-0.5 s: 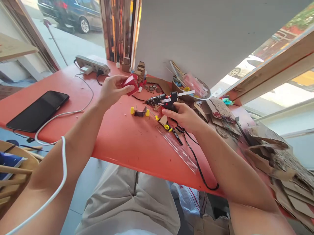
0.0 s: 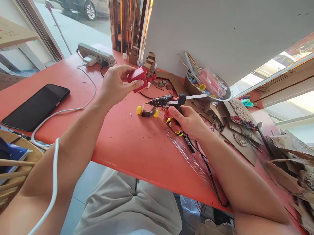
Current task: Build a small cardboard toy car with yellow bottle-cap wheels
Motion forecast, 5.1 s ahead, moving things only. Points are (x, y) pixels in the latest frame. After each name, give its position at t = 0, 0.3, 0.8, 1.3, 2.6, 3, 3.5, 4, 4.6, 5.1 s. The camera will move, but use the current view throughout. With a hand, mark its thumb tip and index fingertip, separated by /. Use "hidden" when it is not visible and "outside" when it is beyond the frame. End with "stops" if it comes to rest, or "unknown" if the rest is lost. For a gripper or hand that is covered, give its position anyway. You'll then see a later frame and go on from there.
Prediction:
black hot glue gun: (172, 102) (172, 102) (173, 105) (175, 106) (190, 107) (195, 106) (192, 106) (193, 106) (196, 108) (195, 109)
right hand: (168, 104)/(166, 119) (165, 105)/(166, 120) (165, 106)/(167, 121) (165, 108)/(169, 123) (176, 109)/(174, 121) (180, 107)/(179, 122) (173, 107)/(178, 121) (172, 108)/(179, 120) (175, 111)/(182, 125) (173, 112)/(180, 128)

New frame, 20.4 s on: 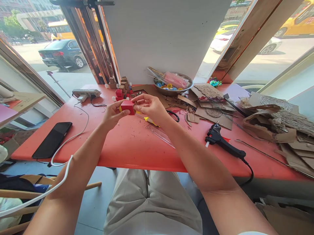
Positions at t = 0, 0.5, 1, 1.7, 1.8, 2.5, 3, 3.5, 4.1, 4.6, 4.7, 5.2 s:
red cardboard car body: (128, 107) (127, 107) (126, 106) (127, 106) (127, 105) (121, 99) (124, 100) (131, 106) (131, 109) (131, 110) stops
cardboard chassis with yellow wheels: (135, 110) (135, 109) (135, 108) (135, 108) (135, 108) (129, 101) (133, 102) (132, 110) (133, 113) (127, 112) stops
left hand: (133, 114)/(130, 105) (133, 114)/(131, 106) (132, 111)/(129, 104) (132, 111)/(128, 102) (133, 110)/(129, 102) (127, 103)/(120, 96) (129, 104)/(123, 95) (133, 111)/(129, 103) (134, 112)/(131, 107) (137, 111)/(132, 109) (138, 112)/(132, 110) (140, 111)/(131, 112)
right hand: (130, 107)/(130, 104) (129, 109)/(131, 103) (131, 102)/(130, 100) (134, 99)/(128, 100) (131, 102)/(126, 101) (127, 105)/(130, 99) (131, 103)/(132, 93) (130, 112)/(130, 102) (133, 115)/(131, 106) (132, 117)/(127, 111) (132, 117)/(126, 112) (130, 116)/(124, 112)

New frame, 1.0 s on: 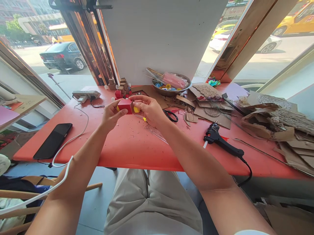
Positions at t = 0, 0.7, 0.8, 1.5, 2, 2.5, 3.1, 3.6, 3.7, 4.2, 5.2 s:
red cardboard car body: (125, 106) (126, 107) (126, 106) (120, 100) (123, 101) (130, 106) (130, 110) (130, 111) (130, 112) (131, 112) (123, 129)
cardboard chassis with yellow wheels: (133, 109) (134, 109) (134, 108) (128, 102) (132, 103) (131, 111) (132, 114) (126, 113) (127, 114) (127, 114) (123, 133)
left hand: (131, 111)/(128, 105) (131, 111)/(127, 103) (132, 111)/(128, 103) (126, 104)/(119, 97) (127, 105)/(122, 96) (132, 112)/(128, 104) (133, 113)/(130, 108) (136, 112)/(131, 109) (137, 113)/(131, 111) (139, 112)/(130, 113) (125, 128)/(124, 130)
right hand: (130, 103)/(128, 101) (132, 100)/(127, 101) (129, 103)/(125, 102) (126, 106)/(129, 100) (130, 103)/(131, 94) (129, 113)/(129, 103) (133, 116)/(130, 107) (131, 118)/(126, 111) (131, 118)/(125, 112) (129, 117)/(123, 113) (123, 136)/(115, 129)

